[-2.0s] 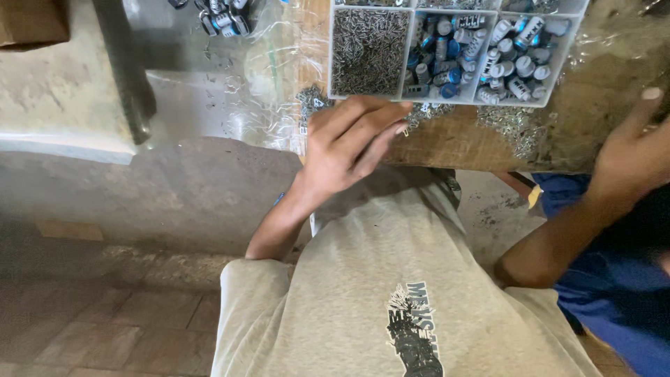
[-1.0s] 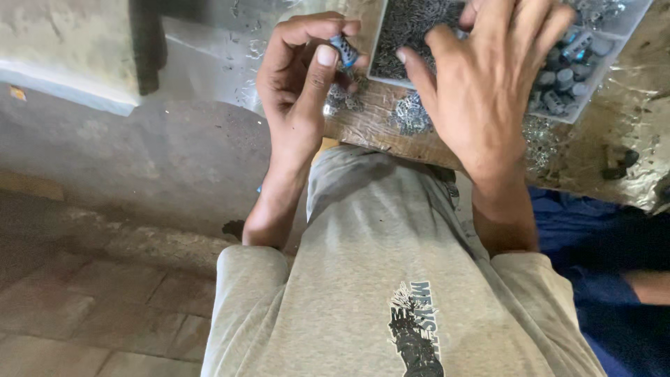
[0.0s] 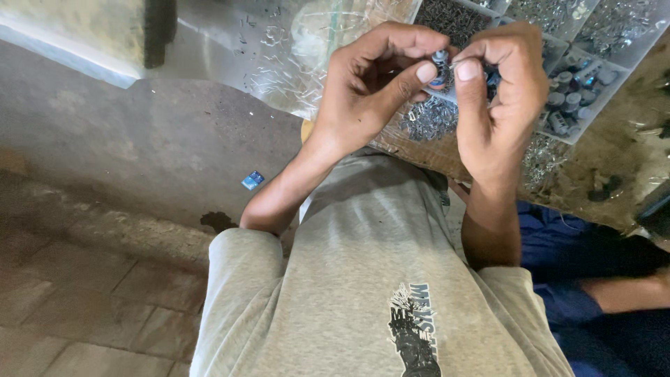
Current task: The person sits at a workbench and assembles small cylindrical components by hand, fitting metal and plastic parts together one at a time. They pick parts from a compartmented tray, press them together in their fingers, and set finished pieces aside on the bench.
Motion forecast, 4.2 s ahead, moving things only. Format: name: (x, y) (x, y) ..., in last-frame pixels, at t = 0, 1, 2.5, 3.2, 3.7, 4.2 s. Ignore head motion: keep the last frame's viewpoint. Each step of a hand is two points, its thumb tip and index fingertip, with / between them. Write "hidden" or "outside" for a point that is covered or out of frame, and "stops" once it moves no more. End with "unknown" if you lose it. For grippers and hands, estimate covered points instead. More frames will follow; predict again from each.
grey lock cylinder with blue cap: (440, 69) (442, 74) (421, 59) (436, 68) (446, 76) (445, 85)
left hand: (429, 74)/(432, 45) (431, 76)/(434, 50) (414, 61)/(417, 38) (428, 69)/(435, 44) (436, 80)/(439, 55) (432, 91)/(437, 69)
right hand: (462, 58)/(466, 64) (463, 60)/(468, 70) (470, 49)/(480, 51) (448, 77)/(455, 68) (468, 62)/(477, 72) (460, 77)/(467, 81)

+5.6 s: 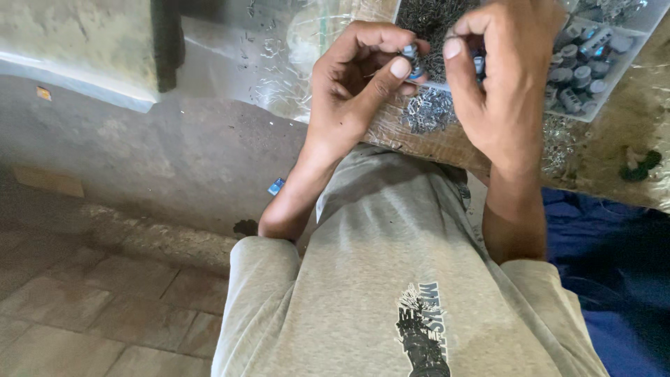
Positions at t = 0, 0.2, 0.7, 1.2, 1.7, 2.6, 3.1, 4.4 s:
grey lock cylinder with blue cap: (412, 62) (429, 63) (439, 75) (441, 54) (466, 128) (494, 178) (496, 172) (430, 147)
left hand: (402, 66)/(401, 46) (419, 68)/(418, 47) (430, 80)/(435, 57) (420, 49)/(426, 40) (460, 128)/(454, 111) (491, 175)/(493, 159) (489, 170)/(496, 154) (426, 155)/(433, 138)
right hand: (458, 45)/(463, 43) (456, 59)/(459, 63) (456, 80)/(465, 76) outside/(668, 119) (640, 174)/(656, 169) (519, 177)/(555, 158) (506, 175)/(546, 152) (436, 162)/(460, 125)

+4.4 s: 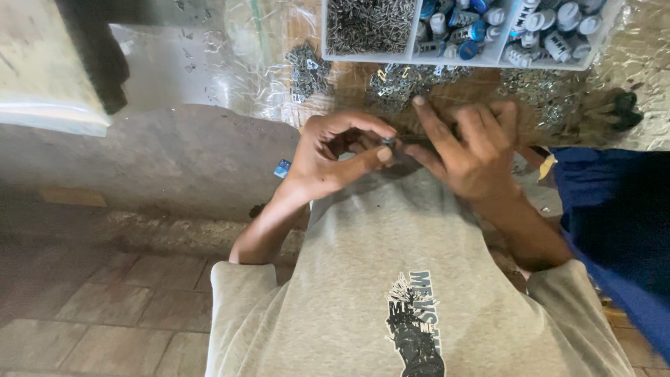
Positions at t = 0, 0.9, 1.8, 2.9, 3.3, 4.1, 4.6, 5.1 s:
grey lock cylinder with blue cap: (388, 147) (414, 151) (424, 165) (403, 158) (381, 140) (372, 175) (278, 136) (297, 153)
left hand: (386, 156)/(390, 135) (408, 159)/(412, 136) (418, 174)/(427, 154) (399, 167)/(405, 149) (377, 146)/(381, 128) (363, 170)/(367, 157) (273, 136)/(268, 120) (290, 156)/(293, 135)
right hand: (405, 155)/(423, 111) (449, 132)/(462, 129) (420, 174)/(440, 165) (404, 166)/(421, 156) (410, 144)/(416, 129) (371, 163)/(390, 143) (320, 133)/(329, 119) (307, 143)/(306, 141)

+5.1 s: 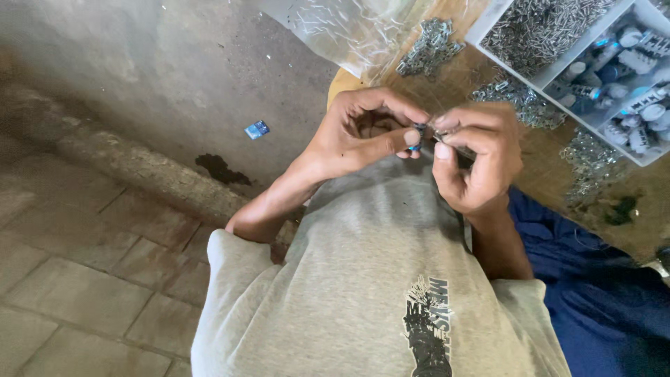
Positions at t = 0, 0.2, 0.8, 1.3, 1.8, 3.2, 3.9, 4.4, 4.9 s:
grey lock cylinder with blue cap: (417, 137) (418, 137) (417, 127) (407, 114) (413, 115) (513, 199) (533, 188) (525, 200) hidden
left hand: (410, 137)/(421, 118) (412, 139)/(424, 121) (410, 133)/(419, 117) (403, 112)/(410, 95) (409, 112)/(416, 94) (504, 207)/(515, 187) (520, 202)/(544, 183) (504, 176)/(517, 152) (563, 151)/(590, 130)
right hand: (438, 134)/(451, 132) (427, 129)/(438, 127) (434, 115)/(432, 104) (447, 109)/(453, 98) (429, 122)/(435, 122) (648, 235)/(665, 228) (563, 184)/(559, 171) (650, 263)/(543, 220) outside

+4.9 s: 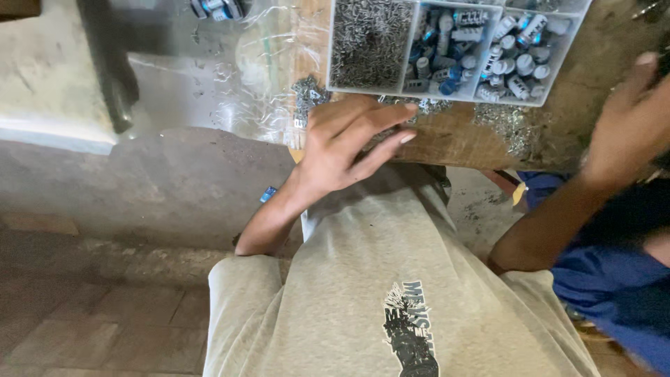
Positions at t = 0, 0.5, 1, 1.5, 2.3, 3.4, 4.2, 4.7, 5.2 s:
grey lock cylinder with blue cap: hidden hidden (273, 45) (324, 73) (369, 78) (371, 82) (336, 74) (351, 70) (364, 83)
left hand: (407, 132)/(405, 111) (452, 74)/(453, 60) (270, 57)/(277, 38) (337, 86)/(328, 62) (366, 94)/(363, 75) (367, 96)/(365, 74) (325, 79)/(322, 58) (341, 78)/(339, 56) (357, 87)/(358, 64)
right hand: (626, 94)/(656, 70) (583, 103)/(613, 75) (391, 68)/(397, 46) (386, 45)/(398, 38) (384, 74)/(396, 77) (374, 87)/(394, 87) (378, 71)/(387, 55) (387, 51)/(396, 47) (386, 76)/(389, 76)

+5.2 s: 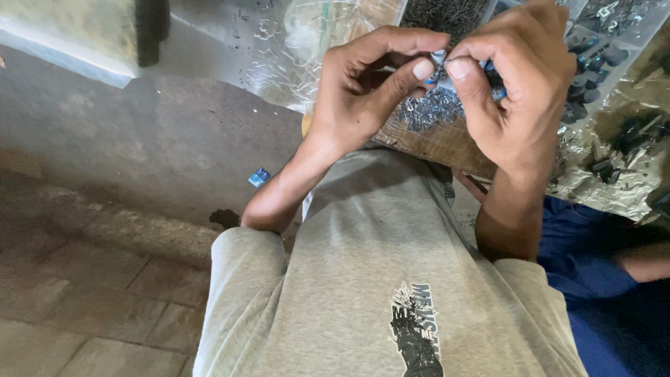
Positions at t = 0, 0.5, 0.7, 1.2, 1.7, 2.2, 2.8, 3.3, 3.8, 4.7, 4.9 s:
grey lock cylinder with blue cap: (435, 67) (446, 75) (439, 76) (441, 60) (439, 57) (439, 65) (434, 67) (435, 73) (433, 80) (467, 177) (472, 178)
left hand: (427, 69)/(435, 45) (436, 80)/(444, 62) (433, 78)/(444, 57) (427, 64)/(433, 40) (426, 65)/(428, 39) (426, 72)/(432, 45) (426, 73)/(430, 49) (424, 80)/(431, 56) (420, 70)/(429, 54) (461, 175)/(467, 158) (467, 178)/(474, 161)
right hand: (462, 63)/(464, 64) (461, 76)/(475, 79) (454, 77)/(471, 75) (473, 41)/(479, 55) (463, 55)/(465, 55) (459, 52)/(467, 61) (441, 65)/(459, 68) (445, 67)/(463, 72) (669, 138)/(667, 124) (509, 184)/(542, 167) (502, 183)/(535, 168)

